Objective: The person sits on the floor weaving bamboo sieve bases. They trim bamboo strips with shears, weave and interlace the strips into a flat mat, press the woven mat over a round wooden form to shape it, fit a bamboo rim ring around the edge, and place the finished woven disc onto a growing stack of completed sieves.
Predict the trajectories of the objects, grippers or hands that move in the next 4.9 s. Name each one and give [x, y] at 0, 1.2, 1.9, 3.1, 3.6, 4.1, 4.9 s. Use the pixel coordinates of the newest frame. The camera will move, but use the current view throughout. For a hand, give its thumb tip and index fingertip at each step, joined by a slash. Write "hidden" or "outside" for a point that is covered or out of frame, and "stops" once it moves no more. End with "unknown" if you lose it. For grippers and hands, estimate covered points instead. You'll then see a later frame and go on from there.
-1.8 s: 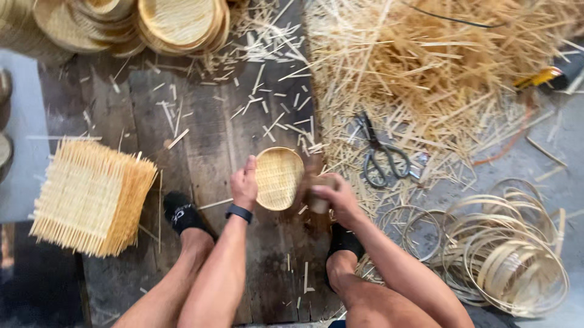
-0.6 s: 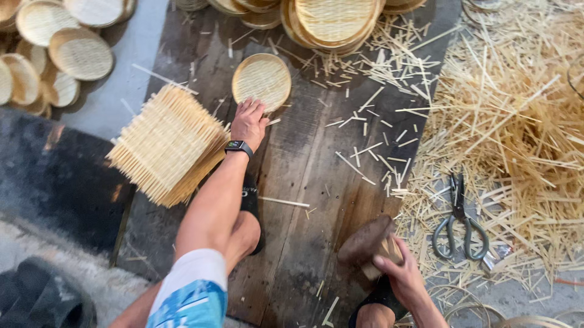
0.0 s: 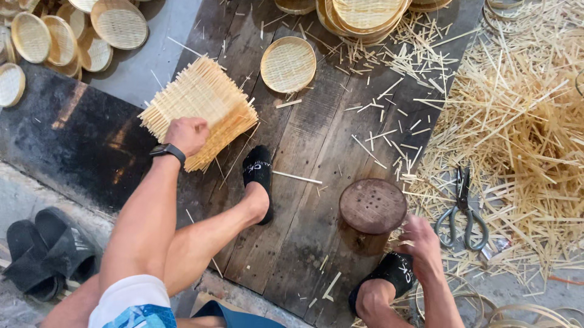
woven bamboo mat: [192, 102] [359, 205] [372, 212] stops
bamboo rim ring: hidden hidden [479, 285] [443, 309] [421, 167] [387, 224] [363, 205]
left hand: [208, 129]/[203, 128] [327, 198]/[324, 191] [339, 189]/[335, 179] [426, 172]/[408, 233] [354, 143]/[377, 154] [374, 167]/[363, 183] [336, 190]/[333, 183]
right hand: [411, 218]/[404, 218] [384, 225]/[389, 218] [527, 290]/[531, 296] [439, 249]/[432, 235] [507, 197]/[465, 192] [450, 203]/[448, 232] [395, 213]/[403, 207]

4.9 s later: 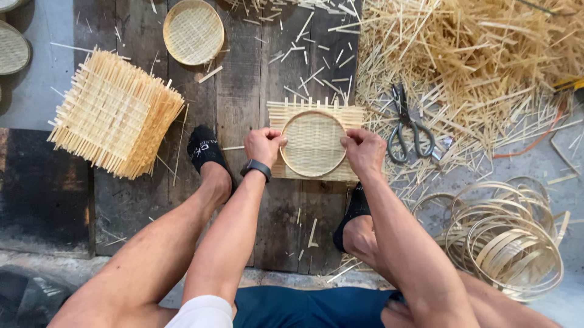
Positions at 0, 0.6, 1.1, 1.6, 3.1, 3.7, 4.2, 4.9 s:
round wooden form with handle: hidden hidden hidden hidden [321, 147] [329, 140] stops
woven bamboo mat: [315, 140] [315, 140] [315, 140] [325, 133] [327, 147] [333, 133] stops
metal shears: [406, 126] [406, 126] [406, 126] [406, 126] [409, 130] [398, 163] [370, 144] [374, 141]
left hand: [285, 138]/[280, 132] [289, 137]/[281, 133] [289, 138]/[282, 133] [317, 117]/[320, 114] [324, 175]/[311, 158] [342, 158]/[350, 128] [338, 164]/[334, 126] [329, 162]/[338, 124]
right hand: [344, 139]/[350, 132] [345, 138]/[351, 134] [346, 141]/[351, 134] [300, 173]/[300, 140] [401, 155]/[417, 141] [381, 180]/[394, 183] [376, 151]/[394, 145] [380, 154]/[399, 145]

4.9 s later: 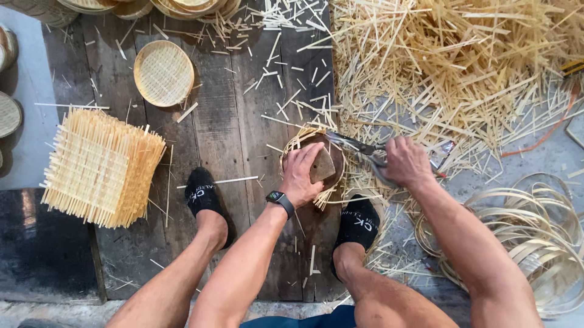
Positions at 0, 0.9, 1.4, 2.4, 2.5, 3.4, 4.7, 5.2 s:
round wooden form with handle: [318, 162] [315, 165] [310, 166] [314, 164] [316, 164] [310, 161] [319, 174] [318, 171]
bamboo rim ring: hidden hidden hidden [312, 162] [314, 163] [308, 161] [319, 173] [318, 171]
metal shears: [367, 151] [357, 150] [363, 150] [368, 153] [365, 150] [383, 147] [397, 141] [397, 141]
left hand: [319, 183]/[322, 143] [315, 187]/[318, 150] [298, 186]/[319, 153] [330, 180]/[308, 145] [328, 182]/[315, 146] [325, 176]/[307, 142] [295, 169]/[292, 166] [302, 186]/[306, 183]
right hand: [375, 163]/[395, 151] [373, 159]/[383, 141] [374, 152]/[381, 144] [369, 161]/[385, 143] [373, 162]/[384, 143] [380, 159]/[399, 154] [344, 174]/[343, 177] [339, 182]/[338, 184]

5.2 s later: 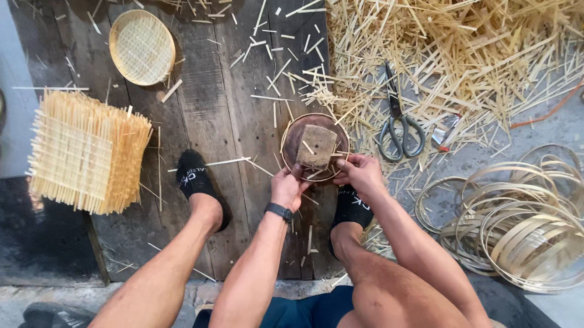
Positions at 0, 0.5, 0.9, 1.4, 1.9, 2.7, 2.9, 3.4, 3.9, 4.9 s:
round wooden form with handle: [316, 148] [323, 149] [322, 150] [353, 145] [362, 151] [368, 154] [323, 146] [295, 137] stops
woven bamboo mat: hidden hidden hidden [286, 138] [259, 102] [136, 31] [136, 41] stops
bamboo rim ring: [315, 148] [309, 141] [313, 135] [286, 138] [259, 102] [136, 31] [136, 41] stops
woven bamboo mat: [77, 153] [77, 153] [77, 153] [77, 153] [77, 153] [77, 153] [77, 153] [77, 153] [87, 141] [76, 140]
left hand: [299, 164]/[303, 161] [303, 153]/[297, 136] [306, 134]/[306, 122] [262, 116]/[265, 114] [270, 141]/[275, 128] [172, 64]/[171, 56] [215, 78]/[202, 63] [216, 130]/[200, 109] [129, 153]/[115, 155] [148, 177]/[124, 154]
right hand: [337, 159]/[336, 161] [328, 156]/[331, 143] [336, 145]/[327, 138] [384, 146]/[367, 133] [398, 148]/[383, 147] [405, 156]/[391, 148] [371, 149]/[350, 136] [327, 150]/[324, 152] [336, 166]/[331, 169] [341, 147]/[335, 149]

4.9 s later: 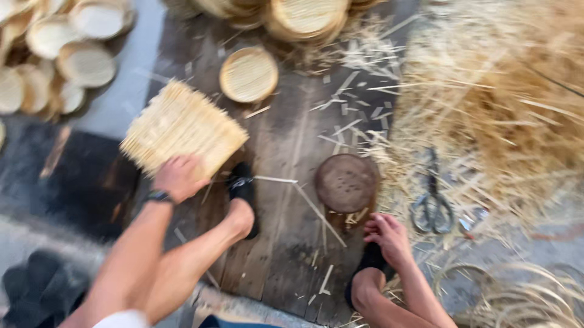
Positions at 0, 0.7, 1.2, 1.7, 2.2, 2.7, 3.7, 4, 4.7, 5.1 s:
woven bamboo mat: [181, 132] [180, 134] [348, 188] [348, 190] [354, 196] stops
bamboo rim ring: hidden hidden hidden hidden hidden [496, 251] [377, 279] [374, 277] [351, 206] [345, 199]
left hand: [207, 180]/[198, 155] [164, 134]/[168, 119] [322, 228]/[339, 213] [310, 184]/[306, 177] [286, 181]/[273, 164] [322, 176]/[321, 166] [348, 173]/[350, 224] [339, 173]/[342, 216] [318, 155]/[318, 176] [306, 152]/[302, 178]
right hand: [377, 212]/[370, 212] [379, 211]/[371, 209] [374, 201]/[375, 194] [367, 203]/[373, 196] [466, 281]/[468, 281] [531, 264]/[542, 263] [368, 242]/[365, 226] [360, 235]/[361, 223] [419, 184]/[394, 193] [416, 185]/[390, 193]

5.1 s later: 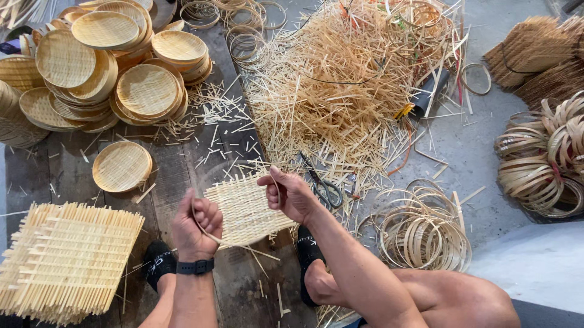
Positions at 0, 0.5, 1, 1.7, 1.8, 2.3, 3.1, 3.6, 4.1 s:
bamboo rim ring: [235, 206] [251, 224] [252, 218] [257, 209] [258, 210] [256, 194] [249, 206] stops
left hand: [187, 189]/[194, 209] [218, 196]/[211, 212] [211, 192]/[207, 211] [216, 194]/[227, 204] [218, 194]/[228, 205] [215, 195]/[225, 215] [211, 197]/[217, 199] [223, 210]/[219, 206] [223, 208]/[217, 206]
right hand: [274, 169]/[263, 185] [258, 186]/[278, 201] [267, 178]/[279, 193] [276, 169]/[281, 185] [279, 168]/[288, 184] [288, 165]/[285, 179] [270, 189]/[269, 184] [273, 198]/[276, 192] [268, 196]/[272, 191]

